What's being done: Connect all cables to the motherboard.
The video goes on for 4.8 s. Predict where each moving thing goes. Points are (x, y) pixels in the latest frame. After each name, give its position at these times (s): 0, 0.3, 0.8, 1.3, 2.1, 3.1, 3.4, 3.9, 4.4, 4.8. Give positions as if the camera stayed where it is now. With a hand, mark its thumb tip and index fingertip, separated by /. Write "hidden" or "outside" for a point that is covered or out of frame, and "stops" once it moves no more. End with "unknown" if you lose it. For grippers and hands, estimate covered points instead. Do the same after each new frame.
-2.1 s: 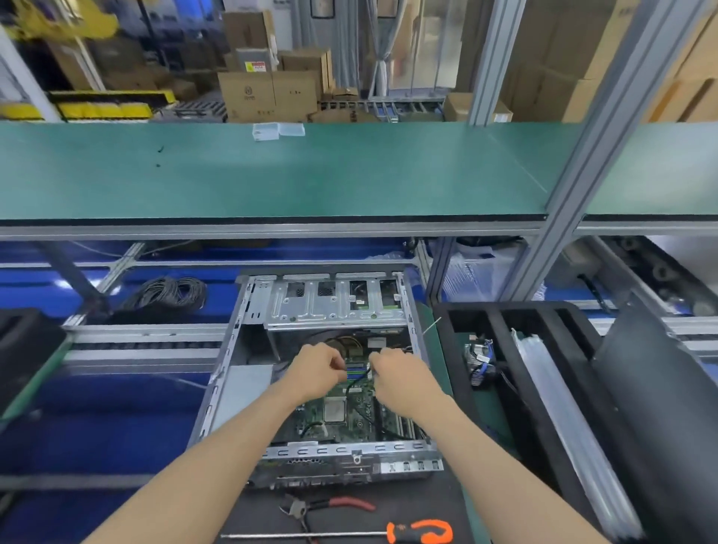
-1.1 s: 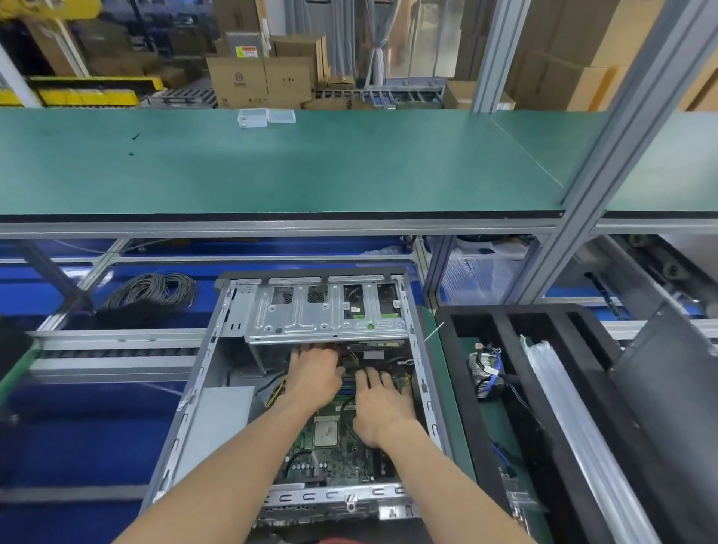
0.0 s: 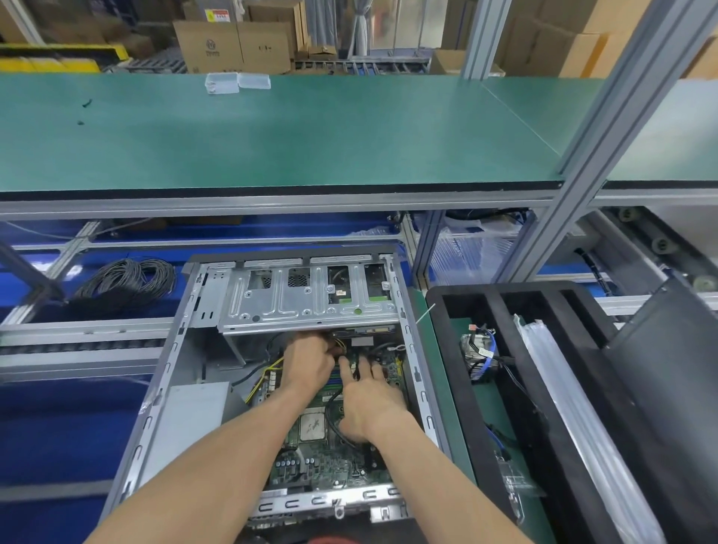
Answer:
yellow and black power cable bundle: (265, 376) (266, 376) (267, 375) (268, 374) (319, 346) (327, 352) (256, 389) (258, 387) (256, 386) (247, 386)
left hand: (323, 354)/(326, 358) (321, 354)/(329, 352) (325, 355)/(327, 358) (329, 351)/(326, 357) (316, 347)/(311, 350) (306, 354)/(309, 355) (291, 337)/(301, 327) (280, 330)/(305, 310) (279, 360)/(275, 346) (275, 356)/(274, 351)

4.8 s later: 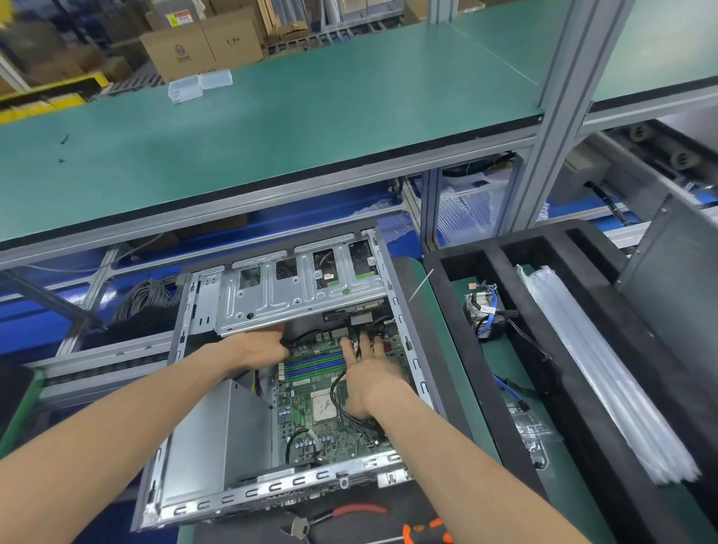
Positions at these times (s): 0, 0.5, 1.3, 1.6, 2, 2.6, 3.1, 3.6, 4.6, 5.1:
black cable: (332, 391) (332, 391) (332, 391) (333, 390) (334, 388) (355, 407) (373, 417) stops
yellow and black power cable bundle: (256, 379) (255, 379) (254, 380) (255, 381) (291, 331) (258, 348) stops
left hand: (279, 347)/(276, 343) (272, 347)/(285, 318) (269, 346)/(293, 313) (284, 344)/(286, 316) (294, 363)/(300, 329) (346, 438)/(369, 426) (358, 434)/(365, 430) (360, 438)/(364, 438) stops
right hand: (359, 397)/(348, 334) (356, 399)/(348, 334) (359, 398)/(348, 334) (354, 394)/(348, 334) (354, 386)/(348, 334) (354, 370)/(356, 366) (365, 368)/(364, 361) stops

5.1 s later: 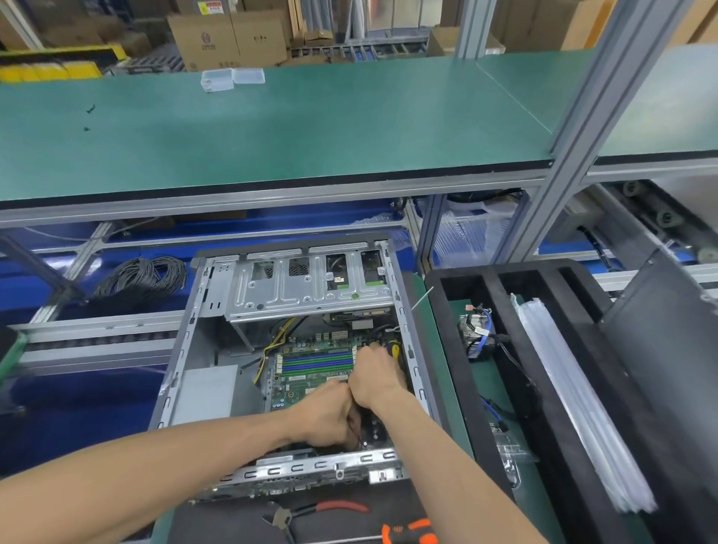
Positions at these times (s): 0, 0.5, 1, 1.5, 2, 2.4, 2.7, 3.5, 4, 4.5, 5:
black cable: (366, 419) (364, 419) (350, 360) (337, 382) (339, 381) (337, 380) (334, 380) (332, 382) (334, 381) (332, 375) (320, 374)
left hand: (349, 439)/(355, 437) (347, 443)/(352, 432) (283, 373)/(278, 379) (288, 365)/(288, 369) (287, 367)/(292, 371) (285, 366)/(293, 368) (285, 369)/(292, 372) (288, 370)/(292, 373) (289, 370)/(291, 374) (290, 373)/(292, 375) (287, 365)/(288, 369)
right hand: (361, 369)/(362, 362) (359, 367)/(361, 363) (330, 424)/(331, 416) (352, 410)/(341, 410) (348, 407)/(345, 410) (341, 415)/(346, 416) (346, 416)/(352, 416) (336, 420)/(342, 417) (338, 423)/(337, 425) (347, 422)/(350, 420) (304, 384)/(311, 391)

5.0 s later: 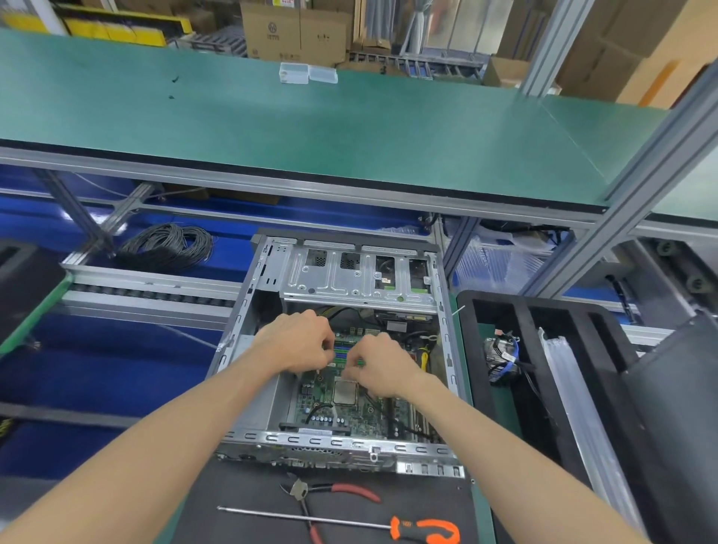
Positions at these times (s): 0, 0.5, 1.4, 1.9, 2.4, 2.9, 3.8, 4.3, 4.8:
black cable: (359, 363) (361, 371) (354, 397) (354, 397) (353, 400) (353, 400) (354, 395) (354, 395) (361, 382)
left hand: (329, 349)/(327, 353) (338, 334)/(339, 336) (414, 344)/(404, 351) (402, 337)/(398, 348) (408, 340)/(406, 346) (406, 335)/(402, 344) (424, 330)/(398, 330) (424, 330)/(416, 335) (409, 334)/(405, 343)
right hand: (343, 370)/(348, 378) (351, 370)/(353, 358) (362, 388)/(366, 363) (369, 391)/(369, 370) (369, 397)/(370, 370) (370, 397)/(369, 366) (370, 393)/(367, 357) (371, 393)/(370, 366) (407, 363)/(413, 350)

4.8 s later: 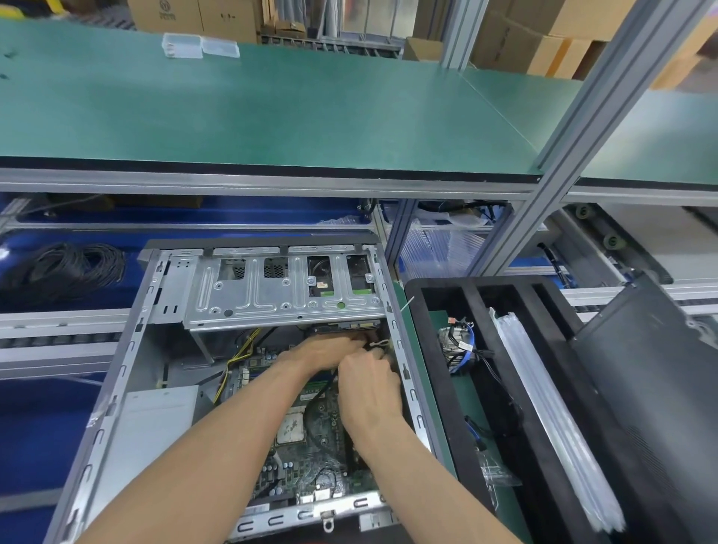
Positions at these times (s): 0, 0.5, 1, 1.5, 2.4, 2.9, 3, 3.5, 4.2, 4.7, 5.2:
left hand: (359, 340)/(356, 351) (373, 341)/(365, 345) (387, 355)/(374, 348) (384, 360)/(374, 342) (375, 350)/(371, 351) (337, 330)/(321, 333) (321, 323)/(304, 332) (322, 299)/(297, 335) (265, 315)/(281, 298) (280, 310)/(302, 313) (320, 349)/(318, 348)
right hand: (359, 378)/(364, 360) (366, 390)/(370, 355) (336, 405)/(357, 364) (342, 400)/(362, 371) (339, 402)/(361, 372) (335, 408)/(364, 365) (338, 408)/(365, 364) (345, 396)/(355, 351) (334, 375)/(345, 362) (335, 383)/(345, 358) (334, 384)/(352, 342)

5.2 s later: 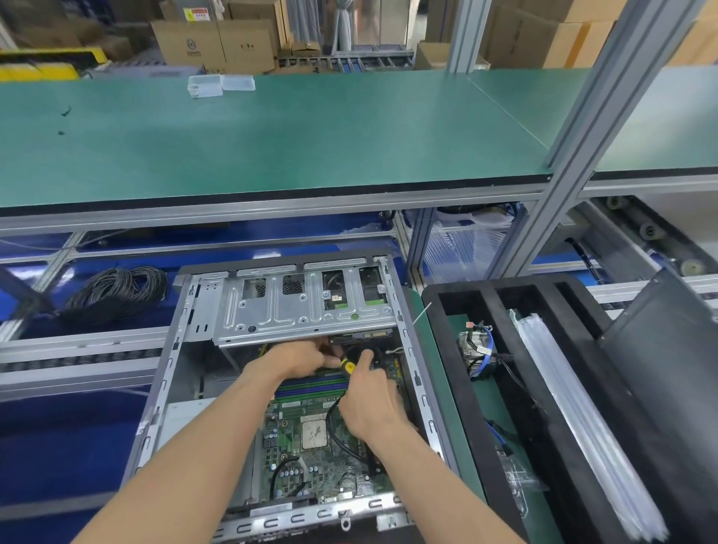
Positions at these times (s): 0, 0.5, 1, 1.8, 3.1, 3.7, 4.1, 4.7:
small yellow-handled screwdriver: (348, 366) (348, 374) (325, 377) (455, 353) (468, 529) stops
black cable: (329, 417) (329, 417) (329, 417) (329, 417) (329, 417) (325, 422) (333, 406) (343, 395)
yellow and black power cable bundle: (264, 352) (258, 361) (260, 401) (287, 363) (278, 360) (279, 359) (254, 372) (254, 372)
left hand: (339, 358)/(338, 356) (349, 350)/(335, 345) (308, 357)/(313, 357) (263, 366)/(276, 361) (255, 363)/(264, 366) (234, 379)/(250, 373) (311, 391)/(322, 391) (400, 472)/(411, 458)
right hand: (353, 390)/(368, 350) (348, 393)/(363, 366) (333, 383)/(339, 363) (453, 350)/(459, 371) (466, 377)/(463, 368) (355, 464)/(366, 465) (358, 410)/(348, 415) (396, 364)/(389, 296)

